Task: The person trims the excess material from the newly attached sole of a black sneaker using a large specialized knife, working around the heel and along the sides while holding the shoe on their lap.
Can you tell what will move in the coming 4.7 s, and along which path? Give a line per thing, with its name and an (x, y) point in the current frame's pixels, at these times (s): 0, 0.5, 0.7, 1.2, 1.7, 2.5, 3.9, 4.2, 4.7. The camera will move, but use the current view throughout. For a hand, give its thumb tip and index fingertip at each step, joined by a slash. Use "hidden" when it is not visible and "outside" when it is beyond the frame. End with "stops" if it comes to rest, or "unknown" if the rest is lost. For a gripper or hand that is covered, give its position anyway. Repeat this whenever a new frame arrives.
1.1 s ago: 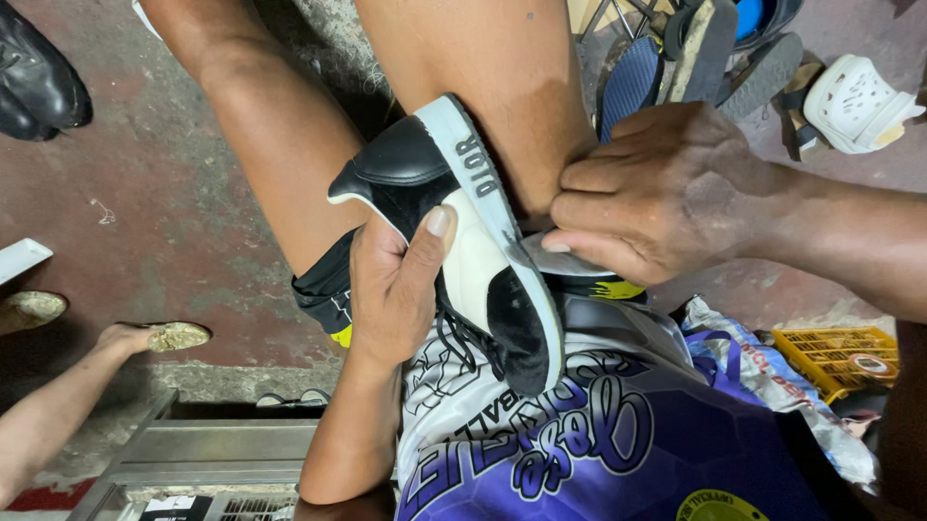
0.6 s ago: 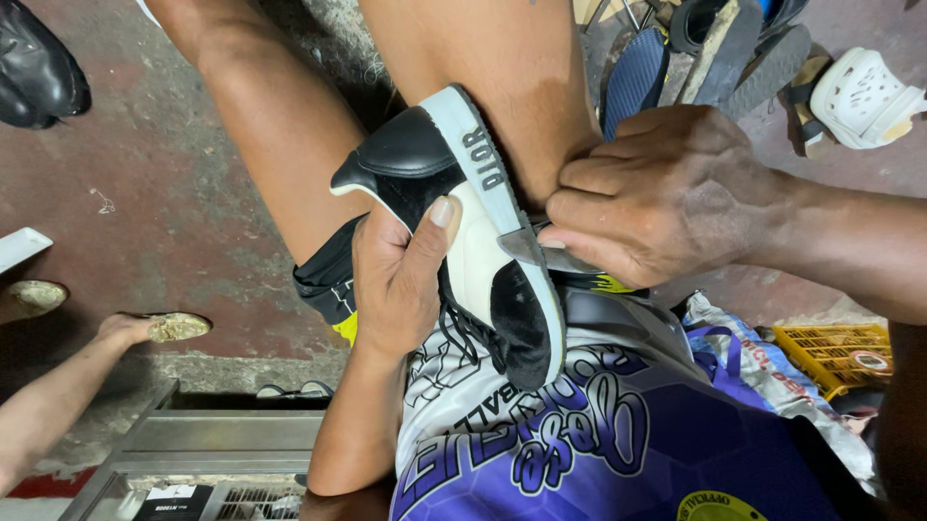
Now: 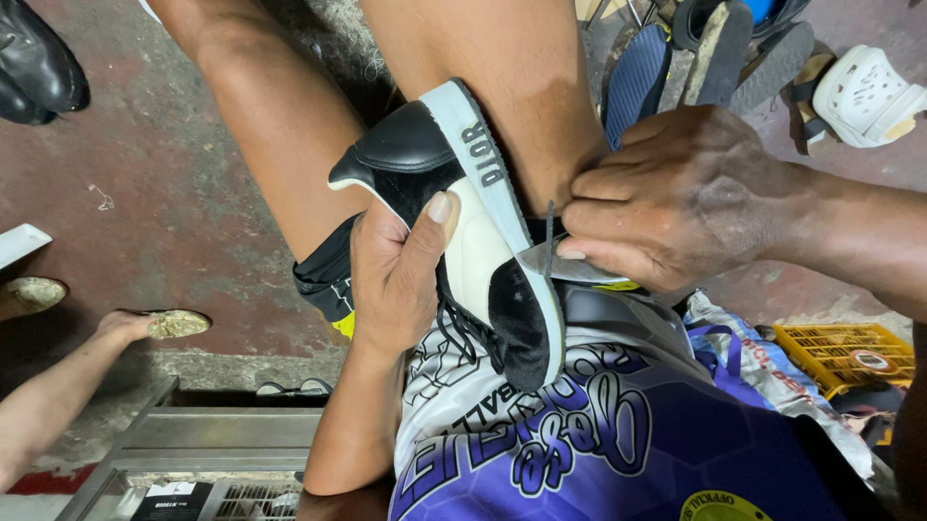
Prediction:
black and white Dior sneaker: (466, 232) (468, 228) (468, 228) (467, 230) (463, 231) (465, 229) (462, 228) (448, 221) (411, 210)
large cobbler's knife: (582, 269) (581, 266) (579, 267) (586, 278) (592, 283) (583, 287) (571, 293) (573, 332) (692, 136)
left hand: (441, 198)/(456, 196) (440, 197)/(451, 205) (440, 198)/(456, 193) (440, 196)/(456, 191) (437, 199)/(453, 195) (436, 197)/(452, 202) (438, 197)/(448, 202) (418, 193)/(431, 179) (320, 191)/(339, 117)
right hand: (573, 255)/(599, 225) (550, 245)/(598, 221) (549, 243)/(596, 222) (575, 264)/(615, 238) (576, 266)/(623, 241) (578, 270)/(629, 247) (563, 274)/(618, 254) (576, 317)/(627, 289) (770, 73)/(641, 99)

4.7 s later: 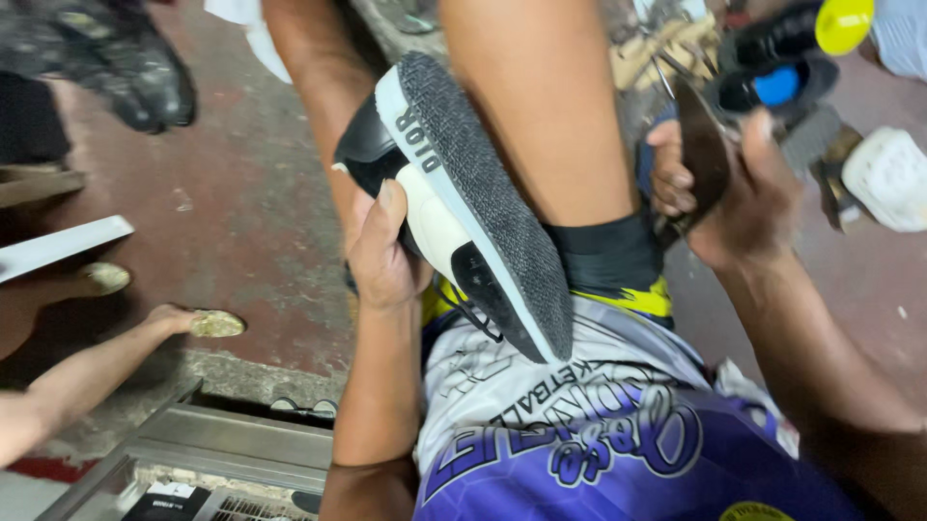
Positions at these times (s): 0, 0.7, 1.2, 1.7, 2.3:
black and white Dior sneaker: (456, 210) (346, 205) (305, 136) (339, 143) (201, 213)
large cobbler's knife: (701, 162) (553, 196) (466, 244) (526, 181) (524, 174)
left hand: (386, 183)/(406, 130) (246, 155)/(295, 120) (204, 103)/(232, 68) (265, 99)/(299, 44) (232, 150)/(188, 157)
right hand: (764, 111)/(658, 133) (522, 234)/(487, 154) (436, 290)/(404, 221) (492, 201)/(463, 154) (498, 172)/(473, 155)

